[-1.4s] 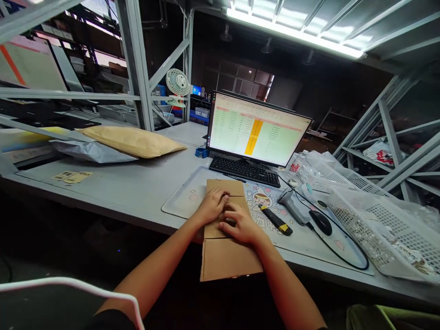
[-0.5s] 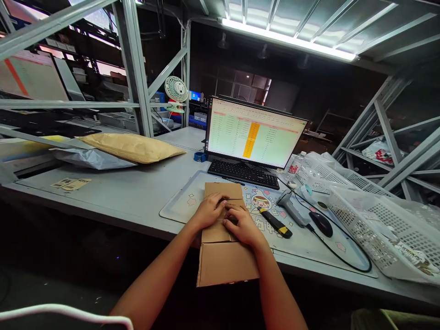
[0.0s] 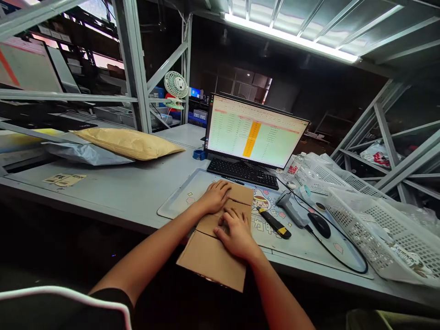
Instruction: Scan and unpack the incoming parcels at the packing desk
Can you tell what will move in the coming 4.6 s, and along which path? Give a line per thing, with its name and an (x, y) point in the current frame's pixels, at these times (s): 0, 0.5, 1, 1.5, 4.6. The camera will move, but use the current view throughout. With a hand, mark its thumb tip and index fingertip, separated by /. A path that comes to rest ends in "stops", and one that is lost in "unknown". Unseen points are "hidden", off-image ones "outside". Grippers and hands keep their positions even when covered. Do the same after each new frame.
small brown cardboard carton: (220, 234) (222, 228) (232, 238) (239, 203) hidden
flat beige product box: hidden (234, 223) (242, 228) (225, 201) (223, 195)
grey barcode scanner: (291, 208) (291, 208) (291, 208) (291, 208) (280, 210)
left hand: (228, 195)/(232, 190) (230, 196)/(233, 187) (244, 221)/(231, 224) (195, 203)/(215, 198) (213, 218)/(210, 198)
right hand: (216, 227)/(220, 224) (233, 217)/(243, 222) (272, 229)/(273, 238) (259, 203)/(255, 207) (285, 214)/(284, 223)

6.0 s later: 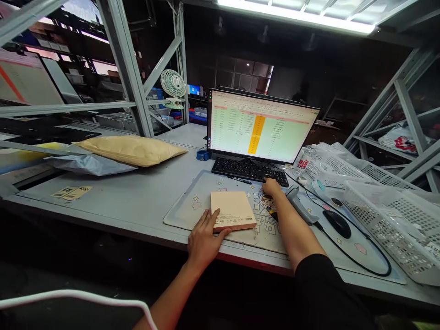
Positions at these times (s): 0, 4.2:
yellow padded mailer: (132, 150) (198, 226)
left hand: (226, 227)/(218, 209) (212, 285)/(212, 272)

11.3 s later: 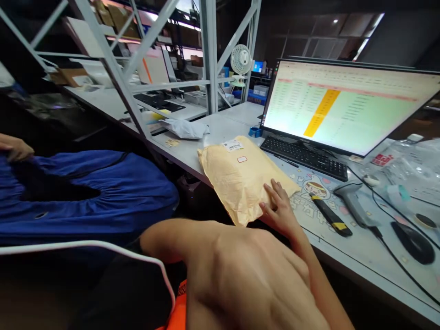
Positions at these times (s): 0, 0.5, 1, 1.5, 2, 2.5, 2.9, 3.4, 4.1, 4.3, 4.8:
grey barcode scanner: (355, 203) (355, 203) (351, 197) (312, 171) (320, 171) (347, 205) stops
yellow padded mailer: (244, 176) (241, 182) (248, 188) (246, 188) (245, 190) (244, 193) (245, 189) (245, 189) (220, 163) (219, 155) (223, 155)
black computer mouse: (412, 242) (412, 242) (412, 242) hidden hidden hidden (393, 231) (387, 225) (393, 227) (393, 225) (397, 226)
right hand: (262, 202)/(264, 186) (295, 206)/(293, 192) (346, 205)/(356, 205) (319, 191)/(312, 189) (319, 184)/(320, 185) (362, 211)/(370, 206) (387, 235)/(398, 226) (383, 227)/(388, 217) (386, 229)/(391, 220) (389, 229)/(392, 220) (391, 231)/(394, 222)

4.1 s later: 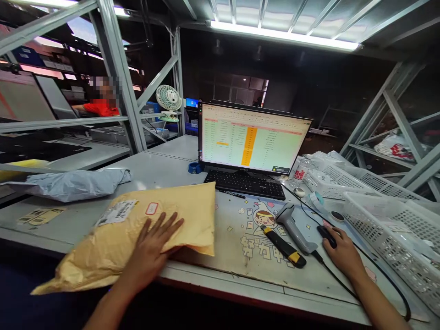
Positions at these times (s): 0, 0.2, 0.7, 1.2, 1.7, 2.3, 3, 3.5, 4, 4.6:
yellow padded mailer: (141, 234) (137, 222) (143, 221) (144, 220) (138, 225) stops
left hand: (172, 244)/(181, 221) (163, 241)/(167, 218) (164, 239)/(168, 219) (163, 240)/(168, 219) (167, 246)/(167, 220) stops
right hand: (324, 236)/(323, 224) (325, 236)/(323, 225) (327, 237)/(325, 227) (328, 238)/(326, 227) (328, 238)/(327, 230) (326, 236)/(326, 229) (326, 238)/(327, 231) (327, 238)/(329, 231) unknown

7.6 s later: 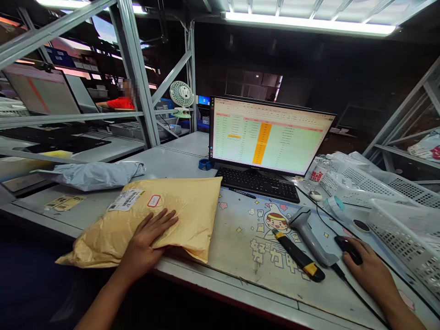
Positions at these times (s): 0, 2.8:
blue fabric sack: (38, 289) outside

